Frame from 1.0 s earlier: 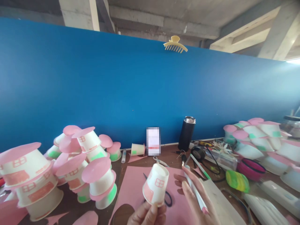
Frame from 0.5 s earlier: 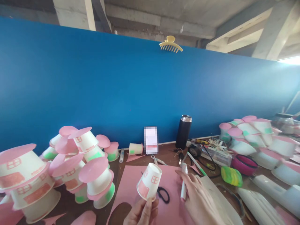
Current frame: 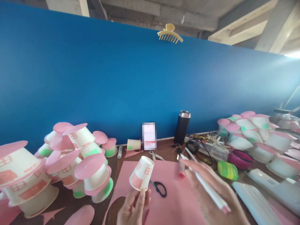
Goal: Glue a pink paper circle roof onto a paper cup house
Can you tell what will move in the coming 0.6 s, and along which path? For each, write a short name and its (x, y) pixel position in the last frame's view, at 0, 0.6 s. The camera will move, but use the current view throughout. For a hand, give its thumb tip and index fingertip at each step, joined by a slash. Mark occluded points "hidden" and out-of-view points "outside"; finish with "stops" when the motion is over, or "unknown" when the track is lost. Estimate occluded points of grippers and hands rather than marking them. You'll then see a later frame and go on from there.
paper cup with drawn door and windows: (142, 174) (133, 169)
white marker with pink end: (207, 186) (182, 197)
left hand: (146, 190)/(145, 190) (132, 183)/(130, 193)
right hand: (189, 172)/(181, 162) (173, 190)/(167, 180)

